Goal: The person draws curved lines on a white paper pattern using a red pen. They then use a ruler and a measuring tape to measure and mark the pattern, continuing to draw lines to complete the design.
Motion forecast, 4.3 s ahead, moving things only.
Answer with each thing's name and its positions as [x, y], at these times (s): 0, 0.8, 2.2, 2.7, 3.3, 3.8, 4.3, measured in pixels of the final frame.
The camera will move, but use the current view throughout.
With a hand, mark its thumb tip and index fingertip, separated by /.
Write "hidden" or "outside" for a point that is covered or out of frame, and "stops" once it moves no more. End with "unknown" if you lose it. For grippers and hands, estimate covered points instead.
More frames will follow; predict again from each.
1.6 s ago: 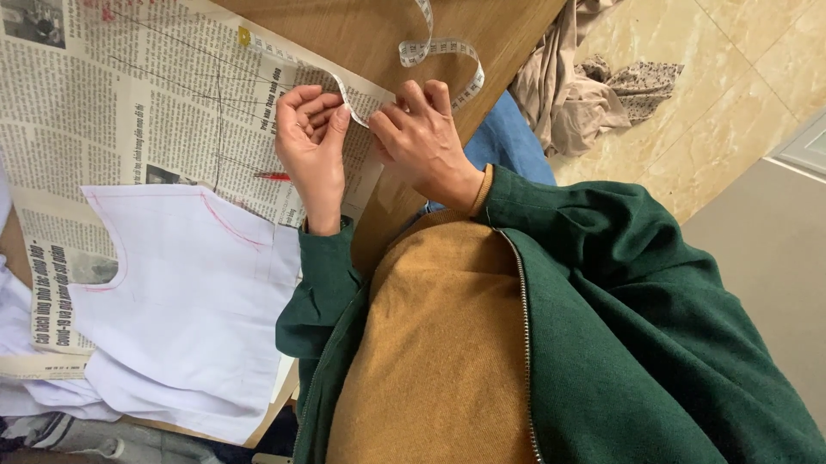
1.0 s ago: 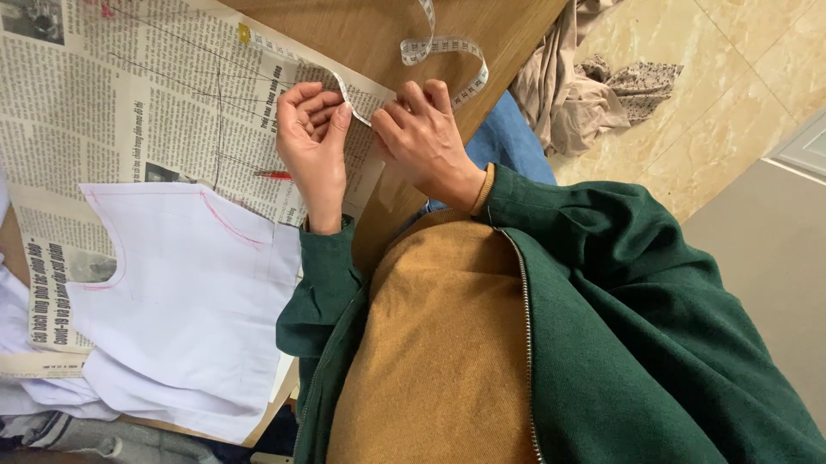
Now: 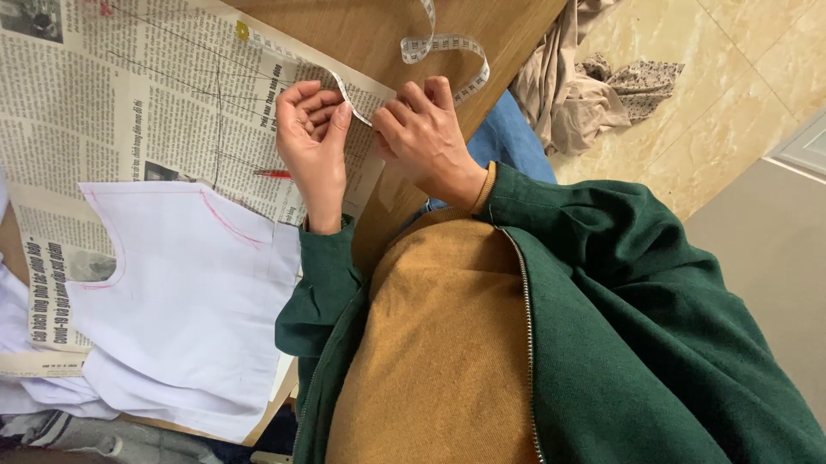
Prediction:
left hand: [346, 103]/[319, 87] [347, 113]/[357, 125] [360, 110]/[366, 120] stops
right hand: [388, 116]/[391, 129] [387, 113]/[393, 128] [412, 138]/[423, 151] stops

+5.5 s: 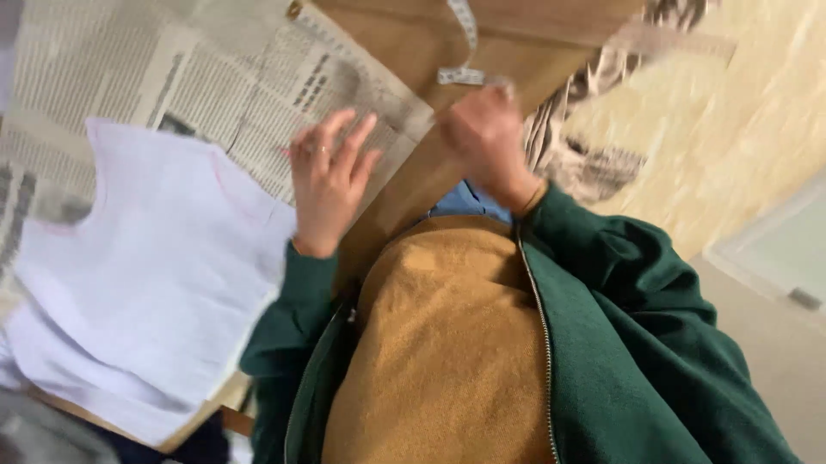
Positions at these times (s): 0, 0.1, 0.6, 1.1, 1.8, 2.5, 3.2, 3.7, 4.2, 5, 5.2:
white measuring tape: [470, 77] [477, 66] outside stops
red pen: [365, 173] [365, 173] [365, 173] [260, 225] [171, 269] [121, 230] [141, 210] [129, 213] [119, 226] [126, 216] [125, 217]
left hand: [378, 147]/[375, 122] [370, 184]/[359, 164] [380, 223]/[373, 221] [306, 288]/[300, 290] [195, 297]/[167, 290] [200, 290]/[167, 285] [202, 288]/[167, 285] [188, 296]/[161, 291] stops
right hand: [456, 117]/[461, 116] [510, 31]/[512, 11] [330, 167]/[315, 150] [267, 207]/[256, 214] [170, 264]/[178, 260] [111, 221]/[128, 222] [129, 203]/[145, 210] [113, 213]/[131, 210] [99, 223]/[125, 226] [103, 219]/[128, 224] [104, 215]/[127, 224]

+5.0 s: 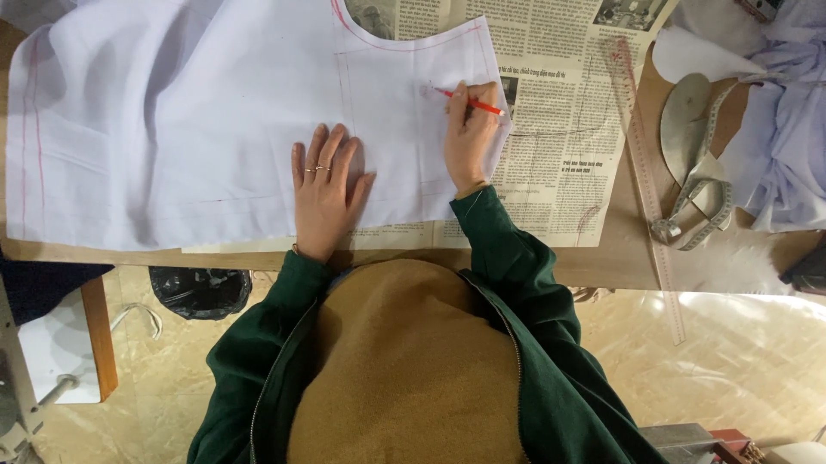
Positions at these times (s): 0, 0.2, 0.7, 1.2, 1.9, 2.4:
red pen: [471, 102] [471, 101] [535, 115] [572, 168] stops
left hand: [368, 171]/[356, 143] [369, 170]/[356, 142] [371, 170]/[361, 143] [457, 176]/[462, 143] [495, 143]/[501, 115] [450, 228]/[444, 185]
right hand: [461, 85]/[460, 104] [468, 85]/[465, 105] [531, 98]/[523, 96] [586, 180]/[585, 150] [591, 171]/[591, 151] outside

